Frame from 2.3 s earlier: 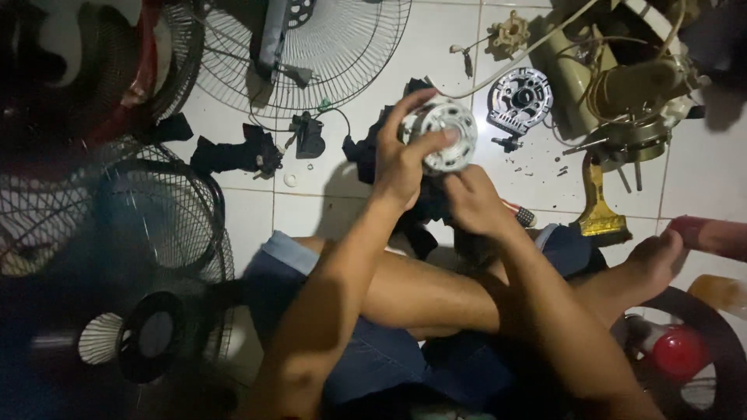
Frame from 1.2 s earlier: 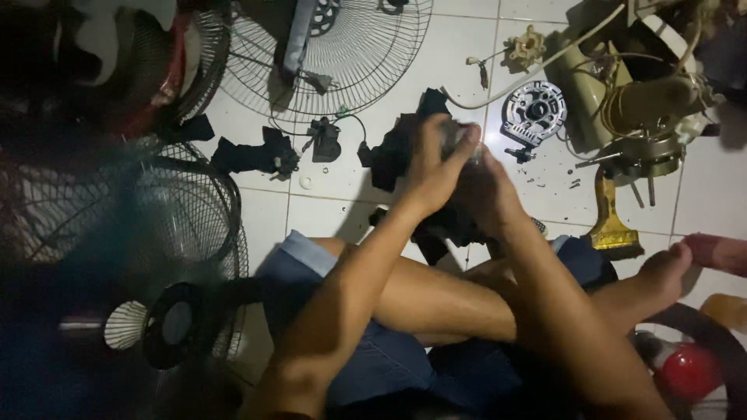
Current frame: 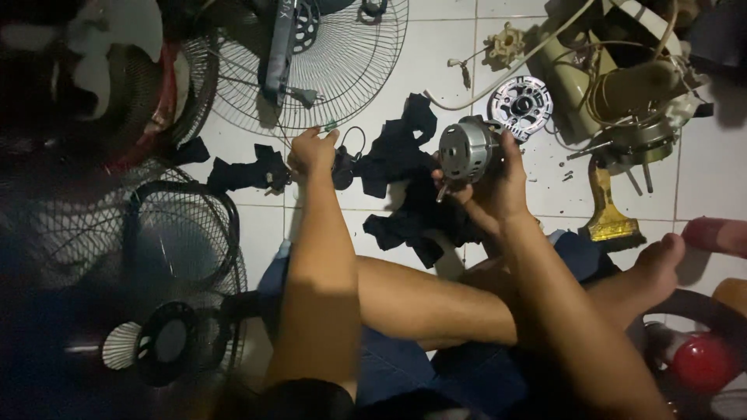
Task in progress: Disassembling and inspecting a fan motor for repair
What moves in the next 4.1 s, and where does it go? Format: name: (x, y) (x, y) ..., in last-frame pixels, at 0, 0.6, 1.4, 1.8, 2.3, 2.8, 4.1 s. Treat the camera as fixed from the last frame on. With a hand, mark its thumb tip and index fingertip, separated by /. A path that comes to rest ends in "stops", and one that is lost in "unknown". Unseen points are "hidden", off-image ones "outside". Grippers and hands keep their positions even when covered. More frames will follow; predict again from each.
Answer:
silver fan motor: (469, 149) (480, 147) (520, 138) (488, 151) (491, 138) (511, 131) (508, 132)
small green shaft sleeve: (329, 126) (316, 136) (442, 184) (454, 180) (458, 162) (477, 157) (480, 159)
black gearbox housing with metal link: (342, 169) (342, 169) (342, 169) (342, 169) (342, 169) (339, 165) (438, 173)
left hand: (336, 131)/(317, 131) (319, 142)/(314, 140) (440, 189)/(430, 172) (454, 183)/(444, 171) (410, 142)/(401, 127) (349, 173)/(329, 151) (433, 191)/(437, 173)
right hand: (508, 132)/(463, 134) (520, 130)/(469, 129) (570, 139)/(509, 120) (536, 142)/(483, 126) (536, 134)/(485, 123) (557, 127)/(506, 114) (553, 129)/(500, 117)

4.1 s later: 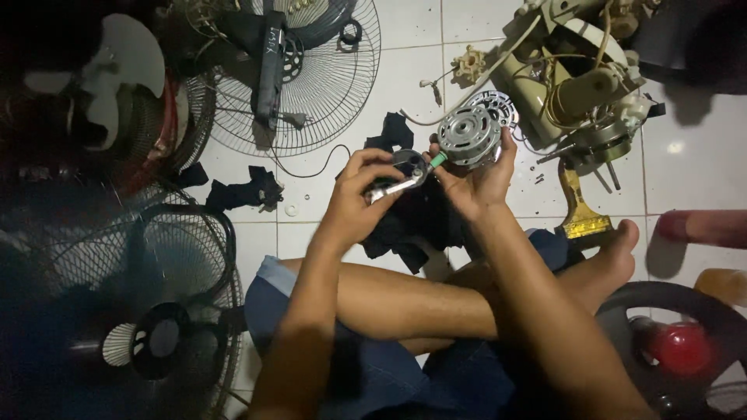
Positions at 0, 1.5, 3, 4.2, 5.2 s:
silver fan motor: (469, 138) (490, 142) (465, 132) (385, 148) (385, 148)
small green shaft sleeve: (438, 160) (449, 169) (440, 157) (420, 153) (420, 153)
black gearbox housing with metal link: (399, 174) (372, 166) (374, 165) (311, 143) (351, 185)
black cloth rag: (418, 219) (418, 219) (418, 219) (420, 206) (400, 232)
left hand: (399, 192)/(401, 175) (379, 175)/(369, 141) (356, 150)/(365, 139) (281, 132)/(303, 115) (331, 149)/(371, 150)
right hand: (506, 131)/(463, 126) (537, 145)/(495, 123) (497, 109)/(464, 116) (369, 237)/(349, 230) (460, 198)/(473, 186)

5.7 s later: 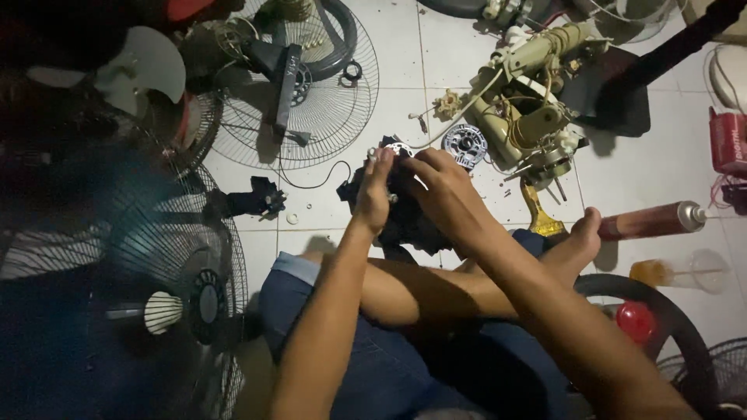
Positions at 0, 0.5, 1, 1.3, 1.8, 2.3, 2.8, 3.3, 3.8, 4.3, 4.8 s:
black gearbox housing with metal link: (393, 175) (394, 180) (401, 184) (405, 186) (407, 187) (398, 184) (388, 184) (390, 187) (392, 178) (396, 176) (391, 179)
black cloth rag: (417, 213) (431, 198) (433, 221) (429, 223) (430, 225) (430, 212) (417, 203) (413, 209) (426, 210) (423, 203) (414, 209)
left hand: (384, 153)/(397, 155) (379, 149)/(401, 149) (392, 155)/(414, 161) (402, 163)/(413, 167) (406, 152)/(412, 156) (379, 150)/(406, 154) (352, 154)/(380, 155) (358, 157)/(378, 158) (358, 156)/(385, 155) (379, 151)/(384, 152) (370, 161)/(380, 161)
right hand: (410, 181)/(402, 165) (458, 167)/(452, 160) (418, 202)/(416, 190) (409, 193)/(419, 153) (405, 190)/(417, 163) (425, 196)/(424, 177) (409, 220)/(403, 208) (410, 207)/(413, 195) (424, 198)/(428, 186) (437, 232)/(414, 218) (398, 200)/(398, 191)

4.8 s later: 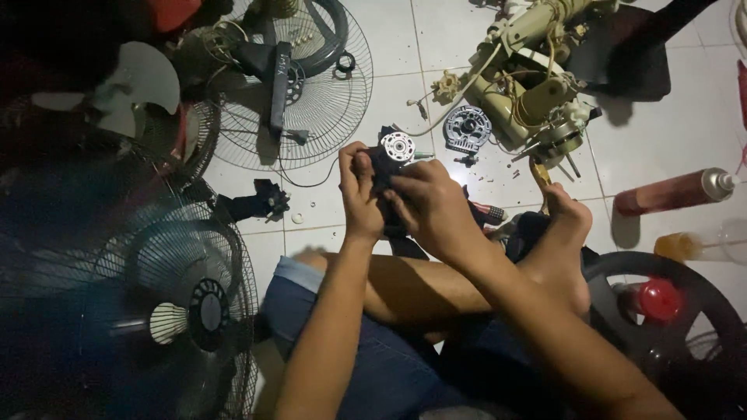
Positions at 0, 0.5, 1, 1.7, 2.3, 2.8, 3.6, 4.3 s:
black gearbox housing with metal link: (382, 174) (395, 180) (396, 182) (403, 198) (415, 204) (420, 198) (416, 197) (408, 208)
black cloth rag: (398, 207) (404, 212) (447, 200) (414, 198) (433, 213) (434, 213) (456, 213) (460, 223)
left hand: (358, 157)/(369, 156) (382, 155)/(386, 158) (380, 150)/(395, 154) (392, 164)/(397, 168) (417, 171)/(428, 178) (415, 171)/(425, 175) (409, 170)/(425, 174) (391, 167)/(412, 178)
right hand: (389, 195)/(389, 186) (407, 199)/(405, 197) (495, 180)/(476, 169) (421, 220)/(396, 196) (456, 230)/(430, 219) (450, 228)/(437, 210) (497, 217)/(486, 206) (480, 229)/(492, 219)

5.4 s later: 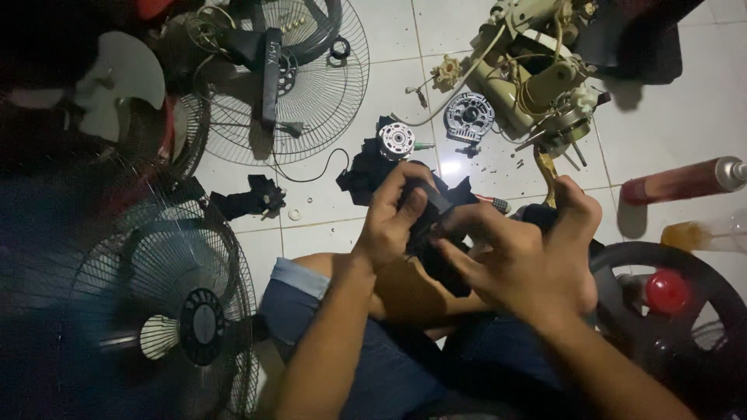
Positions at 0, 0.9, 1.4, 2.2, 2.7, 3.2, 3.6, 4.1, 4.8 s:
black gearbox housing with metal link: (423, 210) (392, 183) (348, 162) (346, 163) (355, 164) (364, 166) (382, 174) (387, 179) (401, 185)
black cloth rag: (447, 243) (430, 205) (413, 196) (405, 192) (407, 201) (411, 204) (414, 211) (406, 217) (416, 220)
red-handled knife: hidden hidden hidden hidden (485, 214) (566, 153) (514, 170) (453, 169) (456, 159)
left hand: (422, 192)/(431, 188) (413, 199)/(389, 159) (356, 175)/(337, 139) (356, 172)/(337, 141) (370, 181)/(346, 148) (377, 185)/(355, 150) (395, 193)/(377, 155) (400, 159)/(382, 161) (419, 166)/(400, 169)
right hand: (444, 241)/(460, 221) (425, 189)/(434, 179) (481, 219)/(478, 214) (450, 232)/(455, 232) (512, 213)/(509, 218) (553, 176)/(547, 188) (492, 180)/(486, 173) (412, 183)/(440, 175) (432, 189)/(445, 159)

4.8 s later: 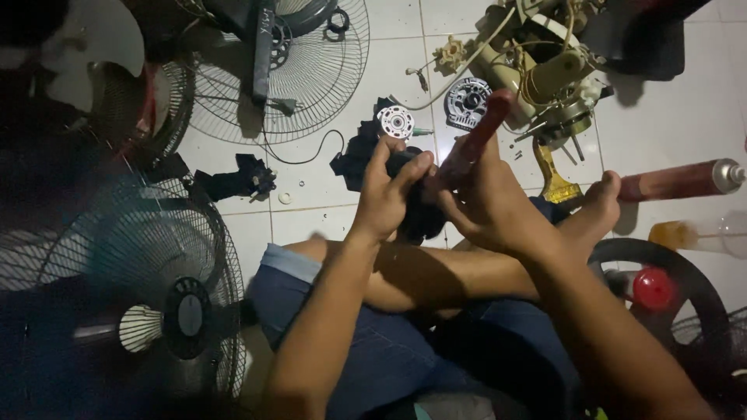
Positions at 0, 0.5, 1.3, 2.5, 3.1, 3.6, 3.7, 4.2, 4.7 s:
black gearbox housing with metal link: (406, 173) (402, 169) (407, 183) (415, 181) (416, 185) (406, 185) (404, 187) (403, 187) (401, 194)
black cloth rag: (420, 210) (426, 201) (458, 206) (425, 223) (429, 229) (409, 228) (407, 231) (409, 229) (416, 224)
red-handled knife: (468, 148) (556, 161) (530, 170) (460, 191) (559, 223) (475, 239) (479, 242) (510, 258) (505, 299)
left hand: (428, 154)/(405, 156) (419, 154)/(399, 155) (421, 173)/(397, 156) (440, 203)/(411, 160) (433, 212)/(414, 160) (402, 165)/(398, 153) (406, 164)/(399, 155) (410, 172)/(399, 157) (397, 191)/(393, 164)
right hand: (441, 179)/(456, 148) (527, 185)/(522, 165) (488, 204)/(517, 196) (435, 198)/(452, 182) (496, 214)/(575, 176) (426, 225)/(417, 213) (431, 229)/(420, 219) (478, 262)/(445, 243) (502, 325)/(453, 279)

